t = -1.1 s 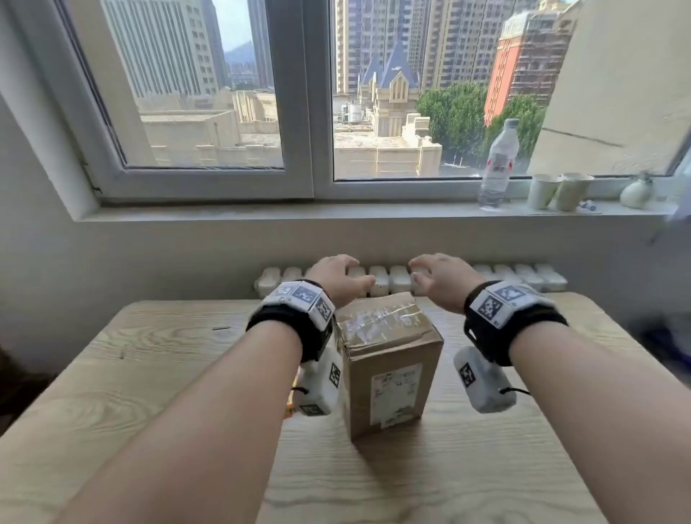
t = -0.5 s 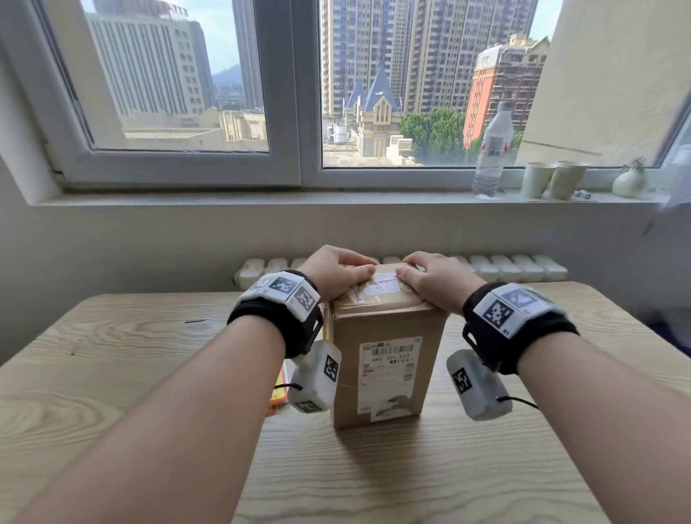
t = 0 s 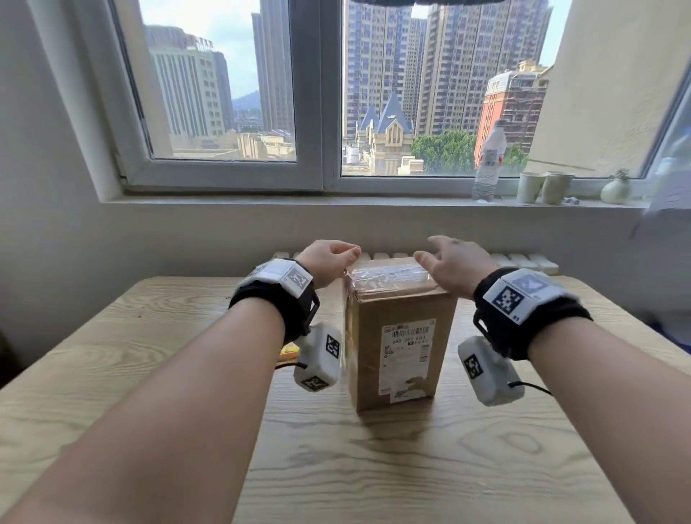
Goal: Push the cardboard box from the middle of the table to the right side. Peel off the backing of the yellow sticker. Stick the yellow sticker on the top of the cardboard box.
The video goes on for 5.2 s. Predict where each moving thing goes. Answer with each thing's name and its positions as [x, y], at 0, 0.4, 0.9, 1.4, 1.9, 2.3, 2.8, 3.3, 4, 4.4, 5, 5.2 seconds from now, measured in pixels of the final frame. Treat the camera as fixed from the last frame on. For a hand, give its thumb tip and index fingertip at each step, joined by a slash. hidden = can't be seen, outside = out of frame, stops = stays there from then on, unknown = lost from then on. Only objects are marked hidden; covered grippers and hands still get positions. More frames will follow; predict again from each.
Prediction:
yellow and red fragile sticker: hidden [276, 345] [272, 343] [274, 332] [255, 377] [287, 405] [315, 422] [315, 426] [309, 382] [316, 388] [336, 360] [350, 306]
white sticker backing paper: hidden hidden hidden hidden hidden hidden hidden hidden [241, 424] [241, 443] outside outside
left hand: [362, 248]/[362, 249] [252, 312]/[261, 305] [246, 335]/[252, 322] [258, 327]/[261, 319] [235, 321]/[239, 334] [260, 347]/[262, 357] [290, 363]/[288, 358] [282, 377]/[300, 356] [238, 389]/[225, 400] [212, 418]/[205, 430] [316, 349]/[311, 348] [322, 307]/[319, 309]
right hand: [414, 252]/[426, 241] [272, 296]/[265, 288] [277, 353]/[293, 338] [274, 344]/[293, 316] [252, 331]/[246, 334] [276, 354]/[272, 352] [304, 365]/[297, 360] [306, 359]/[301, 368] [339, 355]/[336, 342] [328, 353]/[317, 320] [337, 326]/[332, 279] [373, 302]/[402, 245]

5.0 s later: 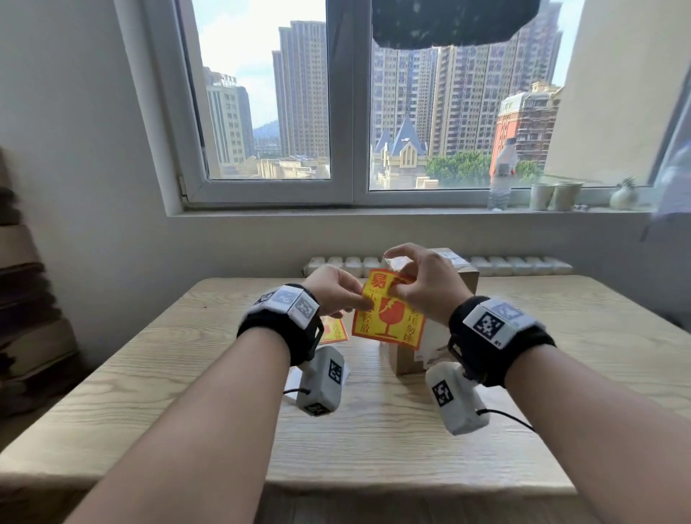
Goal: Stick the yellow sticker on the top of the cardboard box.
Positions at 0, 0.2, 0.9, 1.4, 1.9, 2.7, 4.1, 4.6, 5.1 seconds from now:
brown cardboard box: [432, 313] [432, 313] [432, 313] [432, 313] [432, 313] [432, 313] [432, 307] [422, 277] [419, 280]
yellow and red fragile sticker: [391, 309] [400, 270] [433, 249] [433, 254] [431, 258] [428, 262] [428, 262] [419, 240] [417, 244]
left hand: [375, 304]/[370, 305] [378, 274]/[376, 276] [415, 256]/[414, 249] [428, 260]/[412, 254] [435, 266]/[406, 253] [423, 255]/[417, 243] [396, 260]/[402, 281] [395, 235]/[396, 257] [388, 235]/[392, 257]
right hand: [390, 287]/[385, 254] [417, 267]/[437, 228] [452, 253]/[454, 250] [456, 255]/[452, 253] [436, 267]/[452, 250] [429, 259]/[431, 248] [464, 254]/[450, 282] [452, 240]/[439, 262] [446, 237]/[435, 263]

